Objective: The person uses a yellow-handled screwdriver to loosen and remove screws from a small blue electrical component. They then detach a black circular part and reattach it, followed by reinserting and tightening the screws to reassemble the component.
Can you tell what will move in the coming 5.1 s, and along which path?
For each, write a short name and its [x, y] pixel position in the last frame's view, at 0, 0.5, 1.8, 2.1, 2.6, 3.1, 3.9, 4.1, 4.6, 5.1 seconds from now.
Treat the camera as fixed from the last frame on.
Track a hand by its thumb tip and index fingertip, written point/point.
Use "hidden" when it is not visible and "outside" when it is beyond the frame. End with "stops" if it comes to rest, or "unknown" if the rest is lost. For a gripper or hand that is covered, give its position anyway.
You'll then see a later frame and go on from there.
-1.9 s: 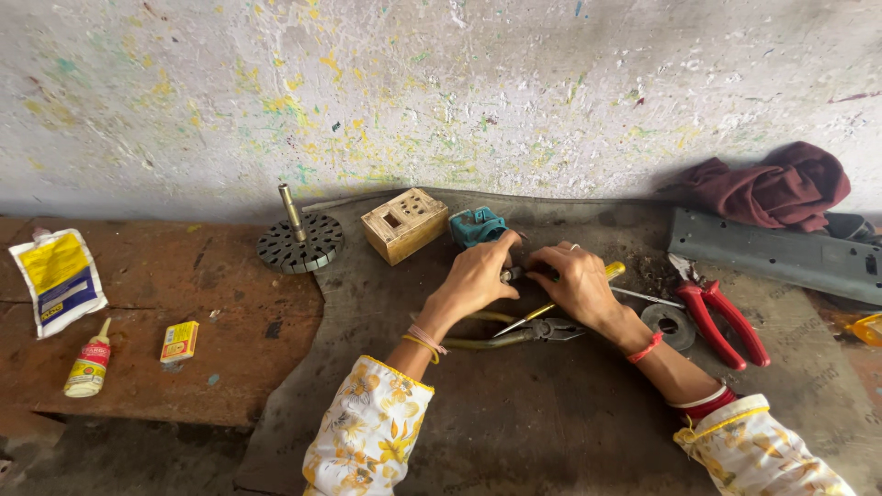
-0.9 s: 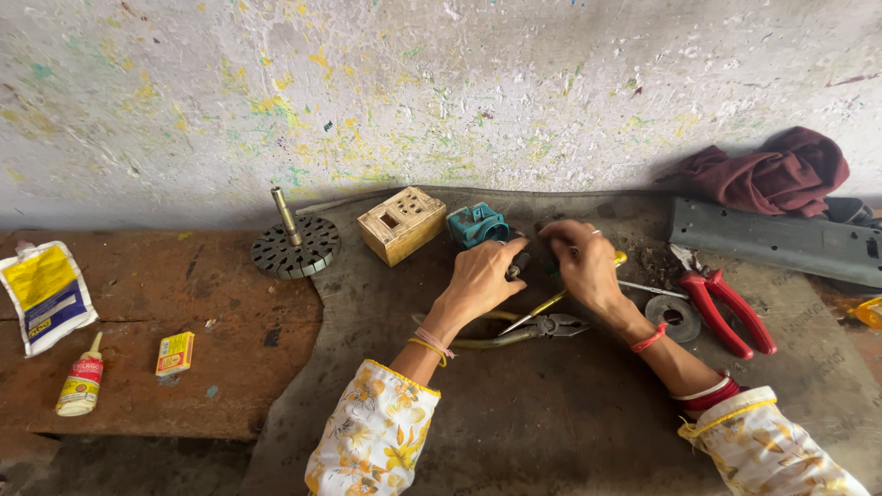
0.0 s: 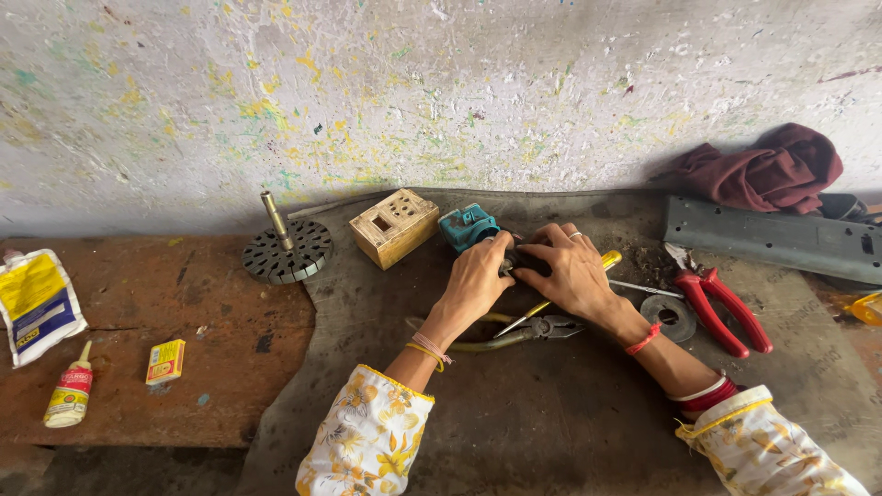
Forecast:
yellow-handled screwdriver: [549, 302] [549, 302] [549, 302] [590, 281] [616, 269] stops
left hand: [513, 279]/[509, 242] [515, 278]/[511, 239] [521, 281]/[517, 220] [504, 255]/[505, 227] [510, 286]/[505, 259] [510, 281]/[507, 262] [519, 279]/[513, 260] [523, 280]/[515, 261] [521, 290]/[514, 261] [521, 282]/[512, 259]
right hand: [523, 273]/[526, 252] [546, 267]/[520, 251] [547, 279]/[539, 272] [578, 238]/[573, 233] [536, 270]/[523, 255] [535, 265]/[528, 247] [540, 268]/[532, 246] [543, 267]/[536, 246] [541, 262]/[534, 248] [540, 265]/[525, 255]

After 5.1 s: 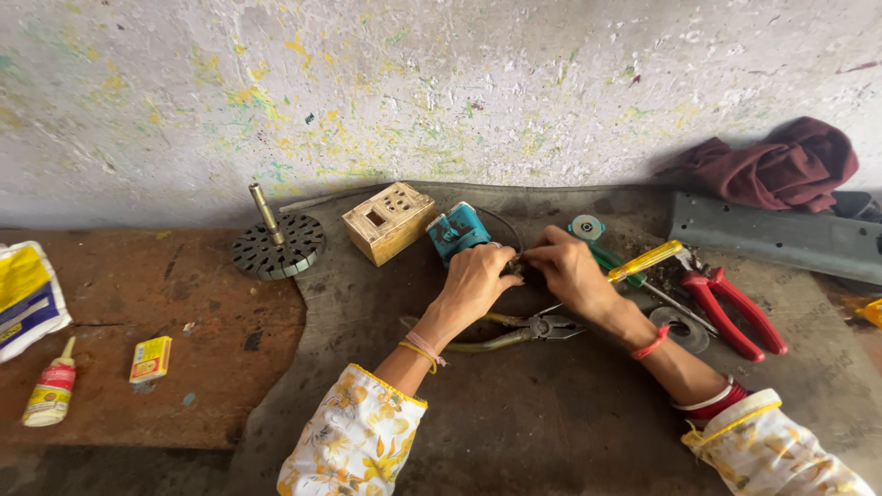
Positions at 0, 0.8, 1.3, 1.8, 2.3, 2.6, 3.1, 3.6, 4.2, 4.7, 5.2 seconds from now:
right hand: [541, 265]/[525, 255] [537, 270]/[523, 255] [544, 257]/[534, 244] [539, 266]/[528, 255] [538, 258]/[532, 244] [532, 267]/[525, 253] [537, 261]/[527, 247] [537, 260]/[527, 246] [533, 262]/[524, 247] [535, 270]/[526, 253] [541, 256]/[536, 236]

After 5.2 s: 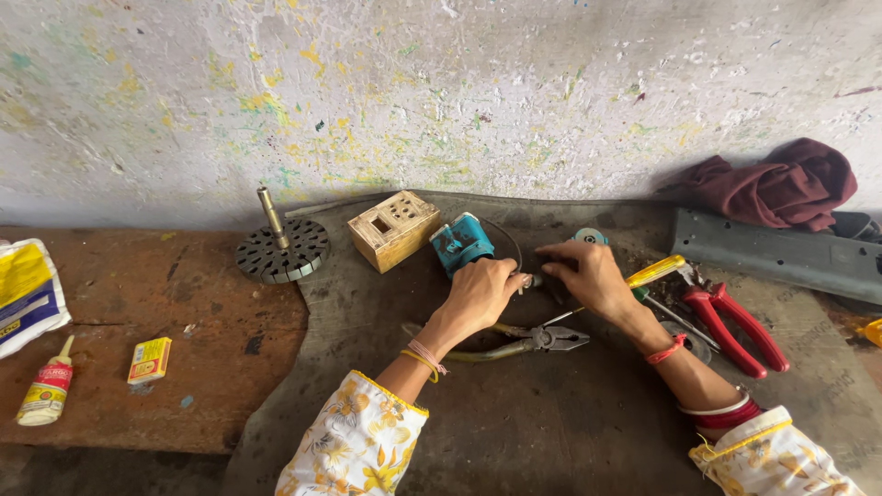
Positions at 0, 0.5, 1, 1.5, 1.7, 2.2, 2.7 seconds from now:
right hand: [548, 267]/[543, 247] [546, 292]/[542, 266] [534, 288]/[531, 270] [542, 286]/[537, 269] stops

